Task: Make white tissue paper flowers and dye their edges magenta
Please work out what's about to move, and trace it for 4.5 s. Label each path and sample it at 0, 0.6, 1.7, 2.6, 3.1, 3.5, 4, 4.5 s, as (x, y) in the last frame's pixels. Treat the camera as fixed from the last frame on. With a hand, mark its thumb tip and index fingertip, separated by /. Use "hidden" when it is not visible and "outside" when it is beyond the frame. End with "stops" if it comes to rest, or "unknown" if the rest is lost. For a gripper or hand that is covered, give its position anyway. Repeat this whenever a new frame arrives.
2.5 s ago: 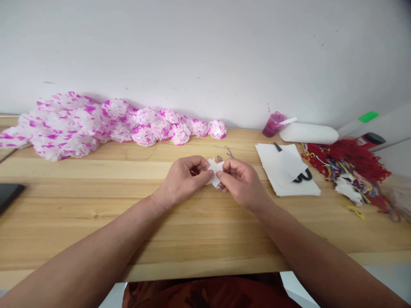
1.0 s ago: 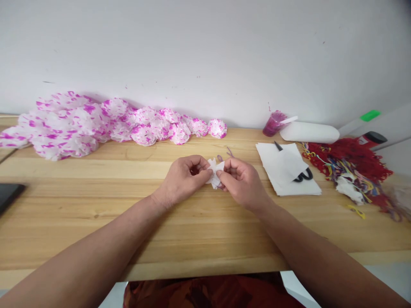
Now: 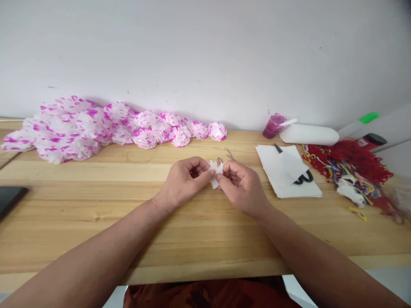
white tissue paper flower: (216, 173) (216, 173) (215, 174) (213, 170) (213, 172) (221, 164) (225, 162) (219, 158)
left hand: (214, 172)/(208, 176) (212, 172)/(207, 176) (214, 171)/(208, 174) (211, 162)/(202, 165) (216, 164)/(208, 166) (209, 159)/(210, 151) (212, 167)/(211, 157) (218, 171)/(217, 168)
right hand: (217, 177)/(223, 183) (217, 174)/(222, 180) (217, 176)/(223, 182) (227, 162)/(229, 168) (217, 177)/(219, 177) (221, 171)/(218, 167) (222, 173)/(219, 167) (221, 167)/(219, 166)

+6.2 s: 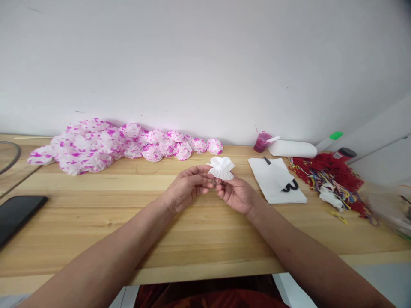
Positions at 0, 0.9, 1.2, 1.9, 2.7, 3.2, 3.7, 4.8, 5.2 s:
white tissue paper flower: (221, 169) (219, 172) (219, 174) (220, 173) (220, 177) (216, 179) (218, 176) stops
left hand: (210, 181)/(211, 170) (220, 185)/(211, 172) (219, 184)/(214, 174) (216, 185)/(218, 173) (211, 181)/(215, 167) (203, 159)/(214, 174) (198, 156)/(209, 170) (205, 178)/(206, 169) (204, 172)/(207, 171)
right hand: (218, 175)/(218, 171) (215, 178)/(216, 176) (215, 180)/(215, 178) (215, 182)/(218, 179) (221, 179)/(217, 182) (217, 182)/(215, 186) (217, 184)/(218, 189) (218, 181)/(221, 185) (219, 181)/(221, 185)

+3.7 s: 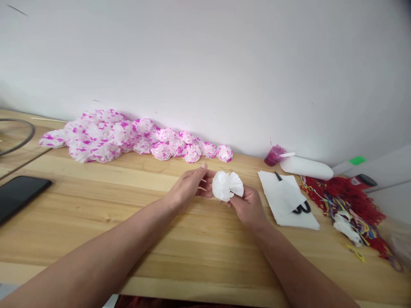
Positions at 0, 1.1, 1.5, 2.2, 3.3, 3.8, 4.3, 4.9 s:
left hand: (210, 162)/(218, 178) (213, 186)/(215, 177) (213, 180)/(216, 179) (216, 169)/(223, 175) (206, 171)/(215, 171) (216, 193)/(227, 173) (229, 203)/(224, 166) (222, 194)/(226, 171)

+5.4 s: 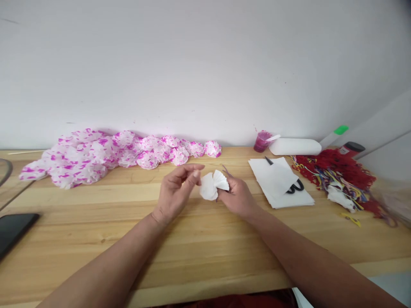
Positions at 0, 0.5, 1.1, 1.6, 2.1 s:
white tissue paper flower: (213, 185) (211, 198) (220, 189) (221, 190) (218, 192)
left hand: (201, 174)/(204, 168) (212, 187)/(210, 187) (208, 175)/(210, 184) (208, 177)/(211, 181) (216, 188)/(214, 195)
right hand: (215, 189)/(215, 195) (217, 197)/(211, 201) (217, 181)/(215, 181) (218, 181)/(215, 180) (218, 184)/(211, 179)

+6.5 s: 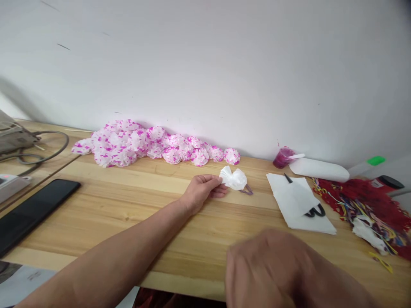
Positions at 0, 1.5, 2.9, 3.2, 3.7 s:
white tissue paper flower: (233, 179) (238, 189) (235, 192) stops
left hand: (226, 179)/(225, 184) (235, 185)/(233, 194) (231, 193)/(231, 198) (231, 191)/(229, 200) (229, 195)/(232, 194)
right hand: outside (237, 192)/(233, 191) (238, 193)/(230, 188) (239, 190)/(235, 188) (242, 191)/(232, 189)

